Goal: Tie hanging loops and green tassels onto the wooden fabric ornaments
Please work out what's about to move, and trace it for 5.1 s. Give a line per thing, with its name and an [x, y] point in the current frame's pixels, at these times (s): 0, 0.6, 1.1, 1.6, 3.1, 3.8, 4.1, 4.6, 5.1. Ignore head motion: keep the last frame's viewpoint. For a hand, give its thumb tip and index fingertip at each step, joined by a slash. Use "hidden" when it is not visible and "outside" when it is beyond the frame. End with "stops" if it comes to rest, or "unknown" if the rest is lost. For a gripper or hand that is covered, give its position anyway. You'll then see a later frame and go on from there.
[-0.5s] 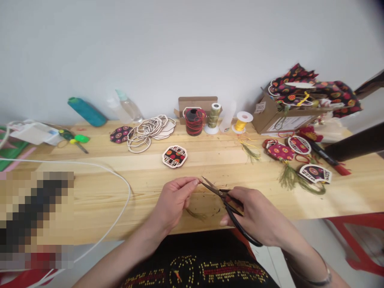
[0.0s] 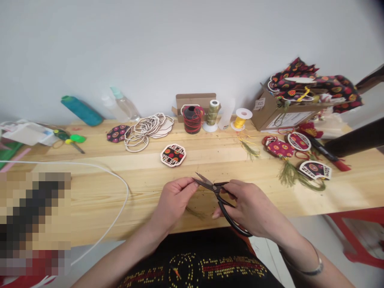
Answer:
black-handled scissors: [223, 198] [224, 200] [248, 197] [279, 198] [275, 188] stops
green tassel thread bundle: [190, 203] [190, 204] [190, 205] [190, 206] [198, 203] [199, 203] [200, 203] [199, 201] [197, 200]
left hand: [200, 183]/[205, 180] [200, 184]/[205, 181] [198, 181]/[200, 180] [192, 175]/[199, 179] [192, 177]/[205, 175] [204, 188]/[205, 198] [205, 189]/[204, 201] [205, 190]/[208, 196] [204, 188]/[208, 192]
right hand: [216, 206]/[224, 203] [219, 204]/[225, 205] [244, 199]/[252, 200] [278, 199]/[283, 201] [200, 187]/[202, 190] [202, 185]/[207, 188] [203, 185]/[207, 188] [221, 171]/[220, 175] [251, 163]/[248, 165]

